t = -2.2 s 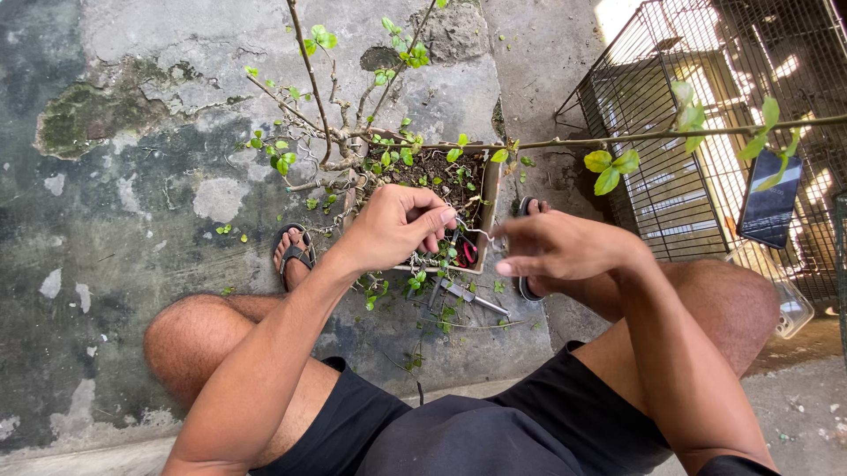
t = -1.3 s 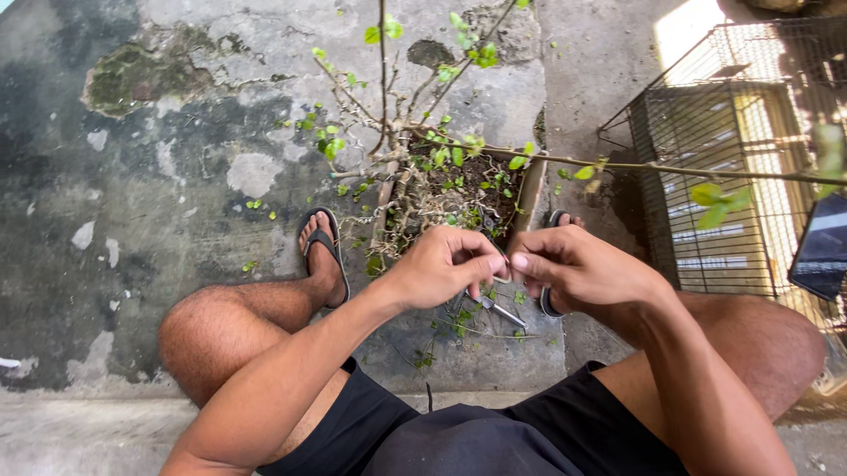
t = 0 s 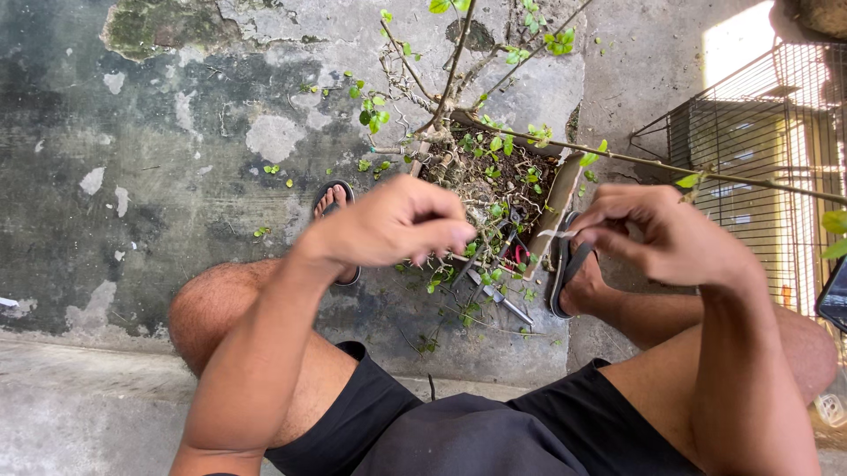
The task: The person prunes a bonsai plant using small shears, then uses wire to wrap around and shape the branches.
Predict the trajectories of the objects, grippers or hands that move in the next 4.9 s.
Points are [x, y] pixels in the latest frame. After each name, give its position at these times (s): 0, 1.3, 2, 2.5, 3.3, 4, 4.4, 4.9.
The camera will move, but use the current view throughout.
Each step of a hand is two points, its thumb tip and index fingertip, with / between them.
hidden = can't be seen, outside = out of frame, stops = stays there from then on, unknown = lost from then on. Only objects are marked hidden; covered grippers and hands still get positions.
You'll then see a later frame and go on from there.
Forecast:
thin silver bonsai wire: [545, 234] [452, 178] [449, 178] [449, 174] [449, 178] [461, 193] [491, 208] [469, 232]
left hand: [468, 236]/[461, 250] [429, 181]/[430, 178] [425, 187]/[425, 187] [435, 189]/[436, 175] [435, 199]/[439, 181] [440, 197]/[437, 182] [438, 196]/[432, 183] [432, 189]/[431, 181]
right hand: [587, 241]/[578, 238] [474, 175]/[477, 166] [460, 179]/[466, 158] [464, 174]/[474, 154] [454, 180]/[472, 163] [464, 197]/[477, 196] [457, 205]/[466, 215] [463, 239]/[454, 236]

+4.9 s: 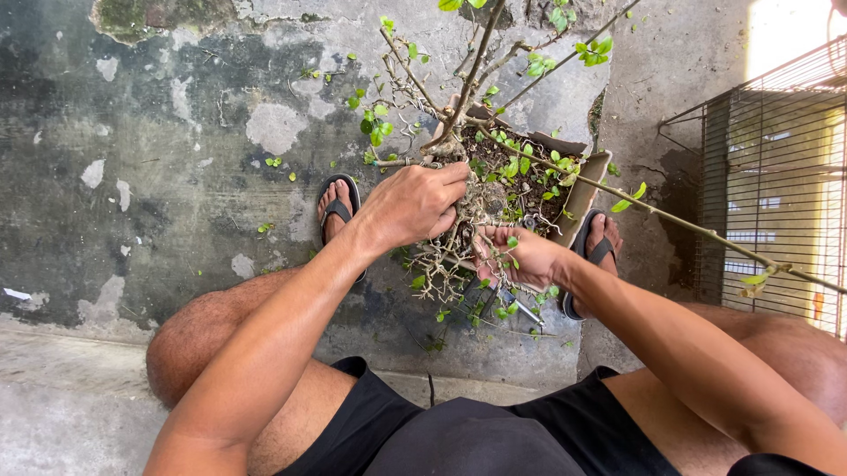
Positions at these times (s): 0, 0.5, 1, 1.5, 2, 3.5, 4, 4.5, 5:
thin silver bonsai wire: [487, 249] [494, 260] [495, 268] [481, 272] [452, 268] [439, 251] [410, 255] [410, 227] [408, 219]
left hand: [449, 205]/[448, 198] [447, 205]/[450, 195] [449, 201]/[453, 194] [453, 202]/[457, 194] [452, 197]/[453, 191] [449, 199]/[458, 191] [403, 269]/[389, 243] [410, 293]/[392, 280] [389, 279]/[377, 280]
right hand: [480, 251]/[470, 246] [491, 274]/[483, 260] [497, 306]/[492, 293] [492, 305]/[485, 302] [442, 305]/[442, 307] [385, 348]/[386, 327] [506, 245]/[481, 211] [495, 214]/[462, 172] [475, 207]/[462, 186]

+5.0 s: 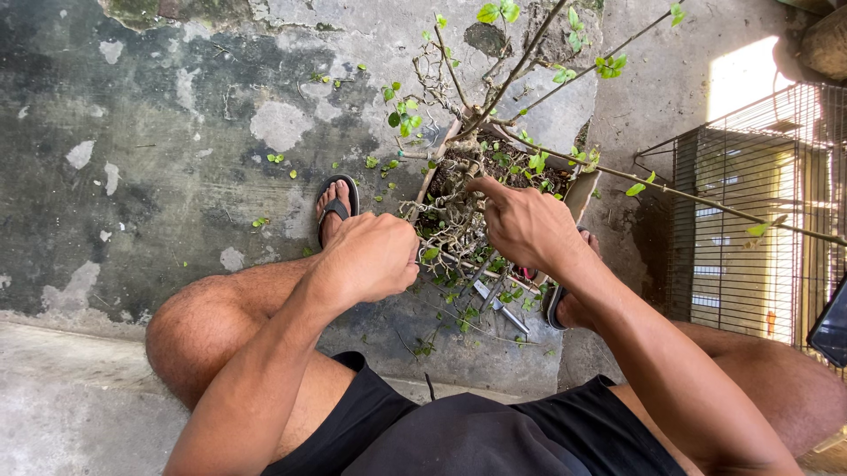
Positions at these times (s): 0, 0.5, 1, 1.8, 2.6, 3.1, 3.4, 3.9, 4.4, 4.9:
thin silver bonsai wire: [423, 212] [425, 207] [427, 206] [477, 177] [483, 170] [510, 198] [501, 182] [488, 164] [484, 166] [479, 168]
left hand: [403, 267]/[389, 268] [402, 248]/[396, 247] [402, 216]/[397, 212] [481, 161]/[465, 173] [470, 189]/[476, 184] [463, 192]/[481, 187] [465, 195]/[476, 185] [472, 195]/[474, 187] [475, 181]/[459, 184] [476, 181]/[461, 186]
right hand: [488, 204]/[473, 186] [477, 200]/[477, 186] [472, 205]/[478, 186] [473, 212]/[484, 187] [482, 190]/[492, 178] [495, 194]/[503, 189] [498, 172]/[501, 172] [499, 177]/[501, 167] [545, 175]/[531, 161] [492, 172]/[481, 150]

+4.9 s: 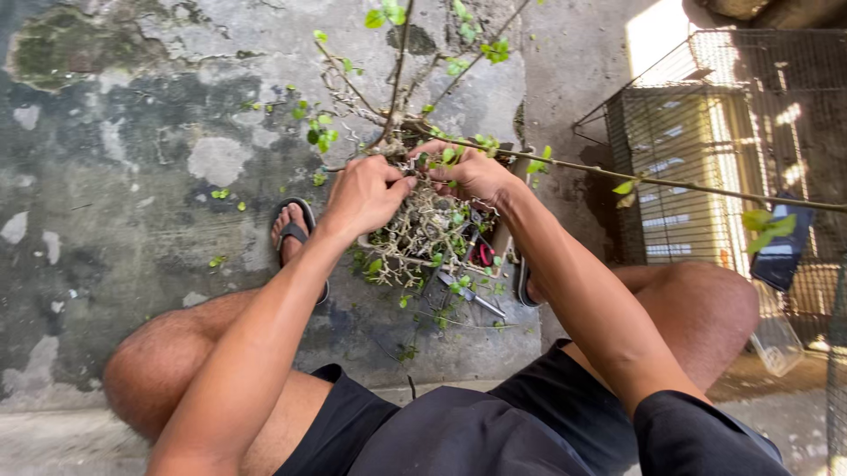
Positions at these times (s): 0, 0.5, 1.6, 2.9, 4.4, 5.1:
thin silver bonsai wire: [414, 169] [416, 172] [422, 178] [454, 199] [436, 200] [412, 190]
left hand: [412, 183]/[400, 190] [403, 200]/[408, 190] [397, 205]/[401, 196] [401, 203]/[408, 195] [385, 190]/[412, 196] [393, 182]/[410, 193]
right hand: [427, 171]/[413, 151] [426, 166]/[420, 160] [428, 181]/[446, 168] [474, 196]/[481, 183] [450, 199]/[448, 192] [422, 207]/[423, 194]

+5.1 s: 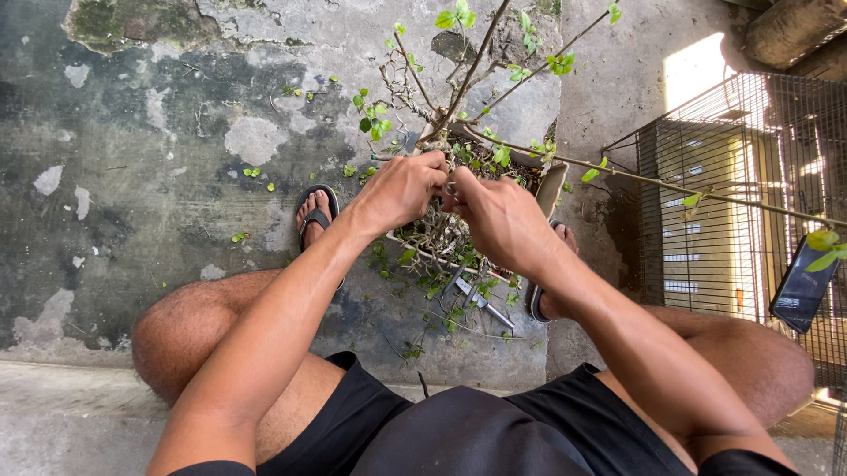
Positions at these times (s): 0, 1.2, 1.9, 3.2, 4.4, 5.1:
thin silver bonsai wire: [450, 188] [443, 166] hidden [452, 179] [473, 196] [455, 193]
left hand: [430, 179]/[444, 192] [447, 189]/[443, 188] [437, 187]/[441, 187] [447, 189]/[442, 191] [451, 204]/[446, 194] [455, 202]/[446, 194]
right hand: [461, 204]/[464, 191] [448, 155]/[453, 151] [442, 192]/[440, 178] [457, 176]/[461, 167] [507, 181]/[495, 187] [461, 209]/[466, 197]

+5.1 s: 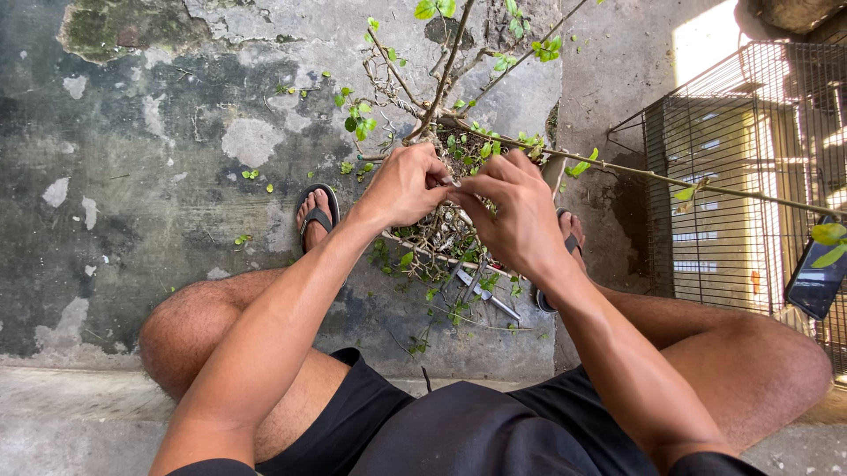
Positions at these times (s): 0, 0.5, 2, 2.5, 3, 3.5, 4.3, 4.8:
thin silver bonsai wire: [451, 185] hidden [456, 179] [453, 168] [443, 157] [445, 161] [491, 199] [486, 197]
left hand: [453, 194]/[443, 186] [452, 186]/[442, 179] [443, 171]/[437, 182] [445, 168]/[440, 188] [450, 170]/[444, 185] [448, 173]/[440, 187] [455, 197]/[446, 181] [454, 190]/[448, 188]
right hand: [456, 202]/[461, 190] [437, 154]/[440, 145] [478, 180]/[473, 157] [469, 164]/[457, 142] [440, 137]/[435, 136] [443, 148]/[441, 136] [478, 183]/[479, 178] [488, 195]/[500, 185]

